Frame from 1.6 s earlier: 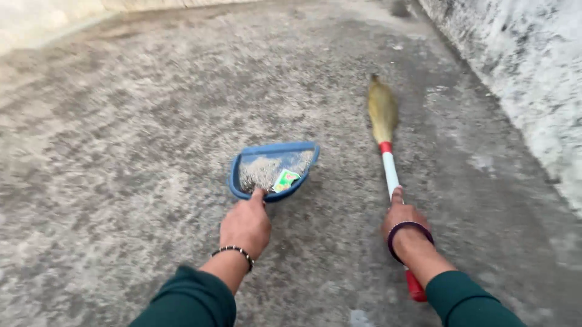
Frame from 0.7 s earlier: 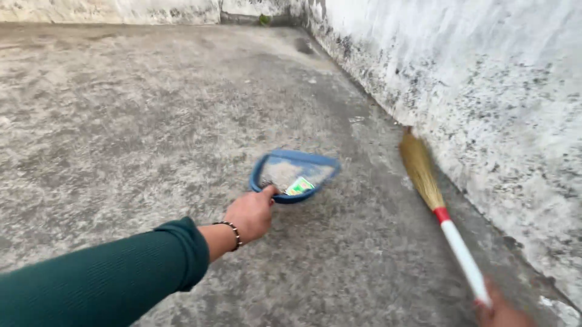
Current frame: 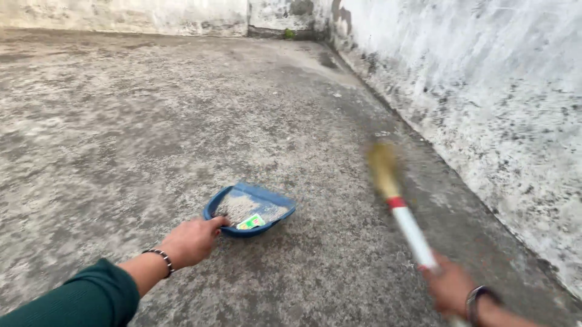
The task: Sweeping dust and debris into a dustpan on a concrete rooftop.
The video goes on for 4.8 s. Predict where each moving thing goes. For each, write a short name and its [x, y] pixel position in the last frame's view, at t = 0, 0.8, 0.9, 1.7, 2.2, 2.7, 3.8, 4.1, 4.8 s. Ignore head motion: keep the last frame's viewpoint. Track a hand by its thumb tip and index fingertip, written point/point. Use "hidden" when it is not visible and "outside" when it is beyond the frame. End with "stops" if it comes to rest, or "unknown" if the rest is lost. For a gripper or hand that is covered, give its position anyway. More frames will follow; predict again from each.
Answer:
blue plastic dustpan: [248, 209] [246, 209] [245, 206] [254, 175] [256, 179] [257, 181] [269, 154] [253, 155] [233, 143]
grass broom with white and red handle: [402, 215] [303, 214] [298, 210] [381, 195] [420, 187] [297, 200] [309, 130] [294, 132] [274, 145]
left hand: [216, 230]/[226, 223] [223, 225]/[230, 222] [224, 222]/[231, 219] [228, 202]/[235, 193] [231, 203]/[239, 196] [232, 210]/[239, 201] [250, 180]/[259, 170] [228, 167]/[235, 169] [204, 164]/[215, 158]
right hand: [422, 269]/[427, 254] [350, 274]/[348, 244] [352, 272]/[347, 243] unknown

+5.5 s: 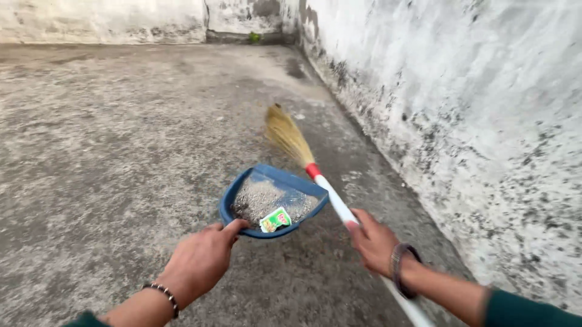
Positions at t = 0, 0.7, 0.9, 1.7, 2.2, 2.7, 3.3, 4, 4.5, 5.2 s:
blue plastic dustpan: [272, 202] [209, 241] [186, 252] [211, 265] [207, 264] [198, 266] [201, 270] [207, 263] [220, 253] [199, 262]
grass broom with white and red handle: [321, 183] [351, 227] [388, 209] [357, 238] [343, 223] [281, 284] [292, 313] [305, 249] [309, 224] [308, 266]
left hand: [227, 238]/[244, 224] [146, 281]/[166, 265] [123, 290]/[140, 274] [163, 299]/[177, 289] [159, 303]/[171, 291] [155, 298]/[166, 289] [159, 302]/[174, 289] [160, 296]/[177, 282] [175, 285]/[192, 274] [157, 290]/[171, 279]
right hand: [348, 226]/[350, 220] [394, 280]/[390, 251] [403, 257]/[402, 239] [372, 289]/[374, 258] [374, 287]/[374, 253] outside/[336, 303] outside [346, 302]/[344, 263] [338, 262]/[335, 238] [343, 318]/[353, 320]

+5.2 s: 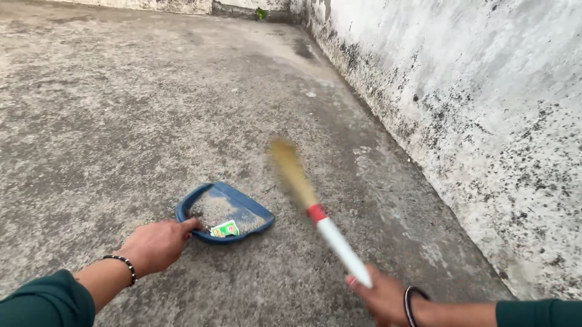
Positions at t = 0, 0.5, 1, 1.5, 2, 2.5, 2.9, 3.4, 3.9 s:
blue plastic dustpan: [224, 213] [227, 206] [225, 202] [230, 186] [242, 187] [243, 187] [241, 185] [250, 178] [258, 154]
grass broom with white and red handle: [324, 226] [394, 177] [350, 196] [311, 214] [369, 166] [304, 166] [373, 151] [384, 153] [228, 236]
left hand: [186, 232]/[198, 225] [184, 229]/[203, 221] [183, 229]/[199, 220] [195, 212]/[207, 206] [207, 212]/[218, 205] [209, 215]/[220, 207] [207, 213]/[220, 205] [215, 209]/[227, 198] [225, 188]/[237, 178]
right hand: [355, 274]/[364, 278] [389, 210]/[395, 216] [394, 268]/[393, 251] [346, 260]/[355, 268] [392, 229]/[396, 224] [354, 224]/[354, 201] [378, 194]/[381, 189] [387, 198]/[390, 192] [353, 271]/[347, 259]

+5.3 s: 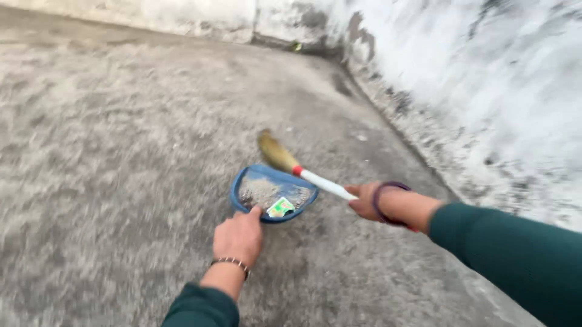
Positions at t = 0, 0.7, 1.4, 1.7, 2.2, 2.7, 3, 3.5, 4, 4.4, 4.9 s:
blue plastic dustpan: [273, 193] [288, 218] [282, 230] [275, 230] [276, 226] [284, 207] [269, 210] [255, 202] [282, 191] [280, 192] [276, 190]
grass broom with white and red handle: [309, 177] [340, 168] [351, 238] [410, 234] [426, 223] [383, 179] [381, 192] [373, 190] [264, 262] [426, 195] [329, 206]
left hand: [251, 216]/[260, 206] [257, 250]/[264, 239] [253, 259]/[263, 245] [245, 258]/[257, 247] [247, 252]/[258, 244] [259, 237]/[269, 224] [244, 241]/[253, 227] [231, 238]/[240, 224] [260, 226]/[269, 214] [257, 229]/[265, 215] [254, 224]/[260, 213]
right hand: [353, 199]/[349, 180] [388, 214]/[383, 191] outside/[453, 300] outside/[479, 307] outside/[533, 301] [442, 252]/[432, 227] [404, 247]/[410, 225] [407, 243]/[410, 222] [329, 313]/[318, 283] [424, 237]/[435, 223] [383, 274]/[379, 248]

